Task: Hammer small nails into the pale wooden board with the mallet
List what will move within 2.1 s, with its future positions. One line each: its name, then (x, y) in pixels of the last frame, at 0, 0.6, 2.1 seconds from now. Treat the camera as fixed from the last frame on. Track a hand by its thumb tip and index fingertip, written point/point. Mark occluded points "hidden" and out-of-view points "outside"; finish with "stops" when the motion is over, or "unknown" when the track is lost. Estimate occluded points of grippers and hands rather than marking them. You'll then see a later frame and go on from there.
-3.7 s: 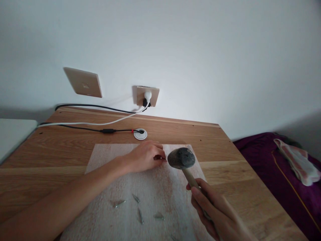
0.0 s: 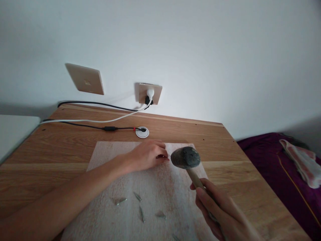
left hand: (168, 160)/(166, 163) (166, 161)/(164, 163) (162, 158)/(162, 162)
right hand: (198, 186)/(193, 192) (195, 185)/(190, 192) (192, 189)/(187, 189)

